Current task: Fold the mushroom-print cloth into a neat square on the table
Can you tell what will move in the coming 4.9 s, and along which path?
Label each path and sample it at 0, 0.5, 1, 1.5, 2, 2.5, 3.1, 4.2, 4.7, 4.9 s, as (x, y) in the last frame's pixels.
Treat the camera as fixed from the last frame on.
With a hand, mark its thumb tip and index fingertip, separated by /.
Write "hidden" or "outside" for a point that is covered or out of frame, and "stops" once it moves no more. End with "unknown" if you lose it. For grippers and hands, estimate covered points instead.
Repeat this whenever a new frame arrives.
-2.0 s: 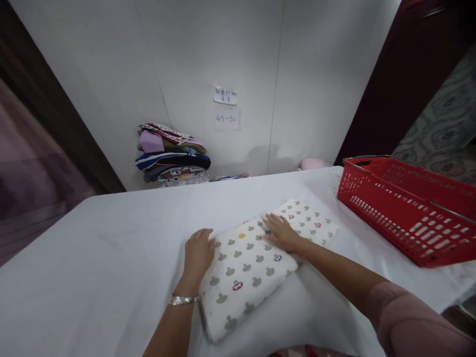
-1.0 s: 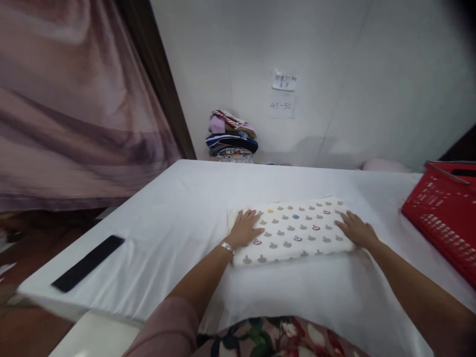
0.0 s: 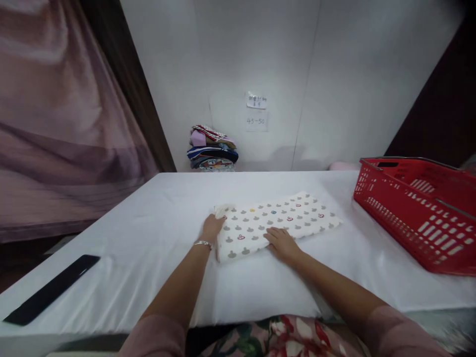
white mushroom-print cloth: (274, 224) (233, 235) (237, 236) (240, 233) (253, 219) (252, 216) (255, 216) (267, 223) (274, 227) (272, 226)
left hand: (224, 216)/(218, 217) (184, 222)/(174, 227) (183, 220)/(175, 225) (188, 211)/(180, 215) (244, 187)/(240, 185) (308, 207)/(300, 211) (310, 211)/(307, 213) (286, 250)/(283, 237) (267, 227)/(263, 221) (237, 217)/(228, 211)
right hand: (269, 244)/(263, 236) (277, 221)/(275, 212) (283, 211)/(287, 218) (285, 206)/(288, 209) (305, 209)/(303, 216) (305, 206)/(304, 210) (308, 204)/(307, 211) (302, 214)/(310, 206) (310, 214)/(317, 206) (311, 214)/(317, 208)

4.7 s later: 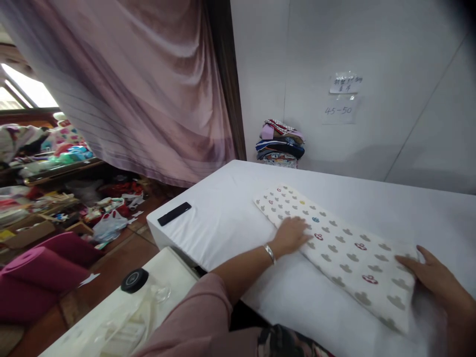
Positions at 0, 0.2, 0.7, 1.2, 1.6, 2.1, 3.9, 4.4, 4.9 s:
white mushroom-print cloth: (324, 241) (321, 239) (321, 236) (321, 236) (318, 234) (323, 241) (289, 210) (283, 210) (278, 211)
left hand: (312, 237)/(309, 228) (282, 213)/(276, 204) (271, 202)/(266, 197) (291, 219)/(288, 209) (347, 302)/(354, 268) (343, 298)/(362, 281) unknown
right hand: (394, 251)/(415, 244) (395, 251)/(415, 247) (396, 251)/(415, 248) (397, 256)/(430, 262) (388, 273)/(427, 266) (409, 289)/(445, 284) (277, 180)/(282, 176) unknown

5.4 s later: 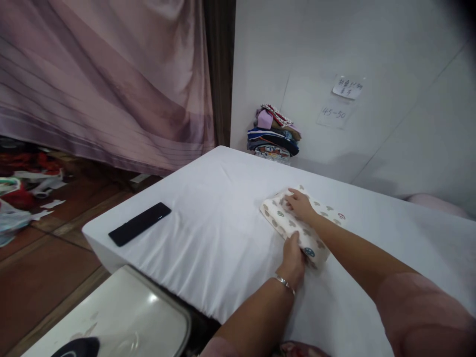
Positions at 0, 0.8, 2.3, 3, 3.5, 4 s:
white mushroom-print cloth: (300, 222) (301, 220) (306, 221) (329, 249) (326, 246) (325, 247)
left hand: (298, 231)/(299, 226) (298, 235)/(301, 237) (276, 209)/(270, 212) (282, 230)/(282, 236) (285, 227)/(280, 230) (282, 229)/(281, 231)
right hand: (288, 198)/(288, 190) (284, 200)/(285, 190) (331, 231)/(340, 220) (331, 243)/(321, 237) (292, 234)/(292, 226) (289, 234)/(285, 233)

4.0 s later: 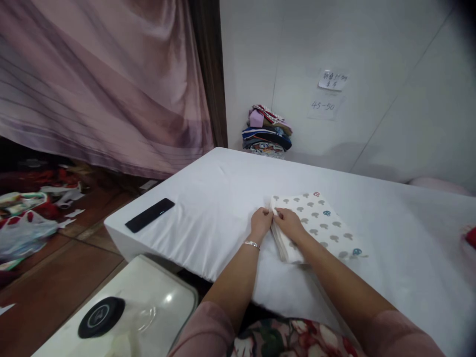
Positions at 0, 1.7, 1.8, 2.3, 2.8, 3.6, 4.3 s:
left hand: (271, 213)/(271, 215) (294, 202)/(288, 194) (298, 207)/(288, 199) (297, 207)/(285, 197) (294, 206)/(284, 196) (294, 217)/(285, 207) (277, 206)/(270, 201)
right hand: (276, 215)/(274, 216) (264, 248)/(257, 234) (264, 249)/(256, 234) (315, 214)/(310, 199) (317, 214)/(319, 204) (303, 239)/(301, 223) (282, 261)/(278, 238)

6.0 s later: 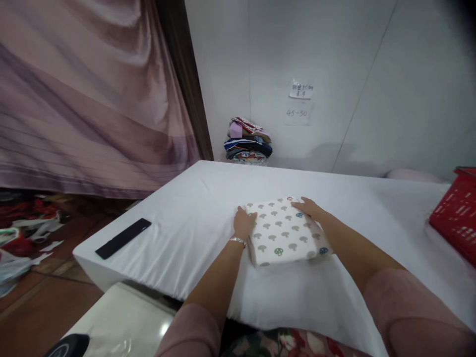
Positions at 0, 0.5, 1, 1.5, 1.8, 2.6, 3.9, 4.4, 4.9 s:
white mushroom-print cloth: (284, 229) (287, 233) (292, 248) (284, 199) (279, 226) stops
left hand: (255, 213)/(242, 207) (254, 220)/(249, 211) (254, 226)/(258, 213) (249, 218)/(258, 209) (244, 251)/(259, 239) (264, 254)/(266, 247) (254, 207)/(249, 211) (245, 207)/(246, 207) (246, 207)/(251, 202)
right hand: (291, 202)/(299, 199) (296, 209)/(288, 197) (322, 220)/(311, 201) (325, 220)/(322, 208) (329, 256)/(315, 243) (310, 246)/(298, 238) (287, 226)/(287, 216) (266, 227)/(263, 218) (244, 247)/(244, 232)

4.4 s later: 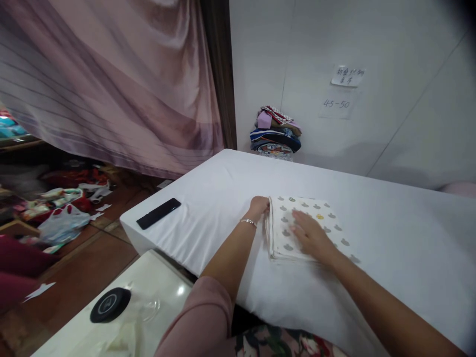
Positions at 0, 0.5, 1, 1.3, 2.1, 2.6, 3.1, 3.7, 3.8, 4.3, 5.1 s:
left hand: (270, 202)/(270, 202) (271, 202)/(276, 197) (270, 201)/(275, 197) (270, 200)/(274, 198) (270, 203)/(274, 198) (268, 202)/(274, 199) (268, 199)/(269, 197) (274, 210)/(274, 213) (273, 210)/(274, 214) (272, 209)/(273, 211) (273, 220)/(269, 223)
right hand: (294, 227)/(290, 216) (268, 243)/(268, 227) (275, 244)/(267, 236) (276, 244)/(267, 236) (269, 245)/(265, 231) (270, 242)/(266, 227) (277, 215)/(277, 219) (276, 212)/(278, 218) (278, 210)/(279, 216) (303, 208)/(307, 202) (310, 205)/(314, 200)

